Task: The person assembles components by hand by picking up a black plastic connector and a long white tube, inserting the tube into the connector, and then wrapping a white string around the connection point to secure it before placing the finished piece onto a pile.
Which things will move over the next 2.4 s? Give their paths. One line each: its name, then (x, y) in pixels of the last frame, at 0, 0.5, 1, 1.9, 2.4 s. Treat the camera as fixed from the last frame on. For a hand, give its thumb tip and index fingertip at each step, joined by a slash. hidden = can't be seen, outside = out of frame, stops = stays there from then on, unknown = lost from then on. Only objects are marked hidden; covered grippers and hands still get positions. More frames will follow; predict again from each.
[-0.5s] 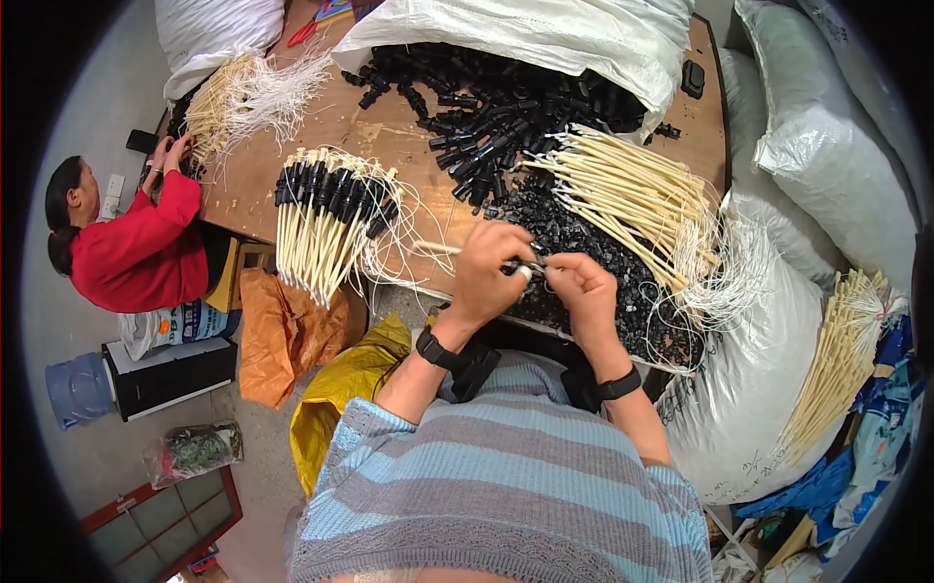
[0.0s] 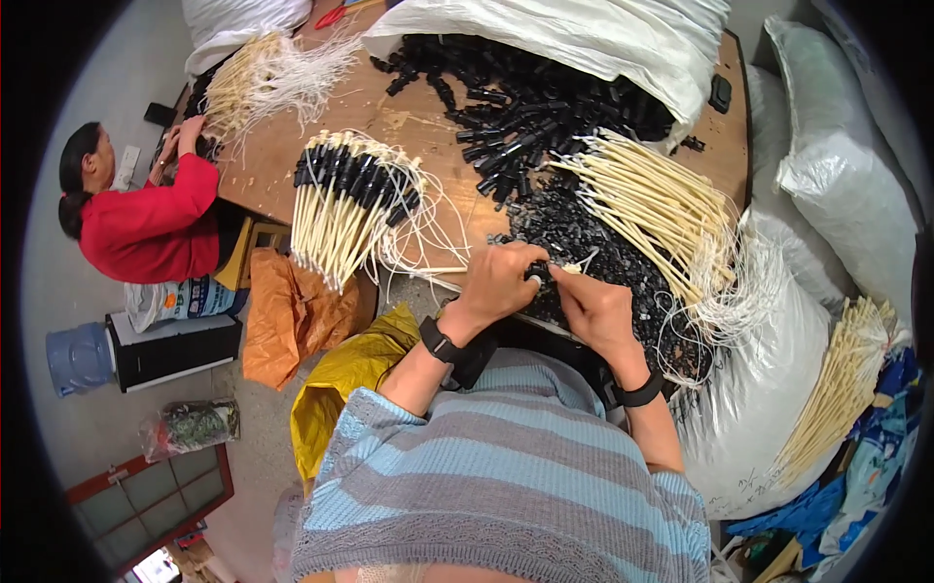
cream tube with black connector and string: (499, 270) (464, 225) (410, 231) (393, 232) (393, 232)
left hand: (532, 274)/(543, 257) (475, 225)/(474, 212) (429, 208)/(423, 180) (458, 208)/(466, 199) (505, 202)/(528, 194)
right hand: (565, 288)/(553, 268) (584, 244)/(588, 235) (547, 299)/(551, 282) (653, 252)/(659, 249) (600, 267)/(602, 256)

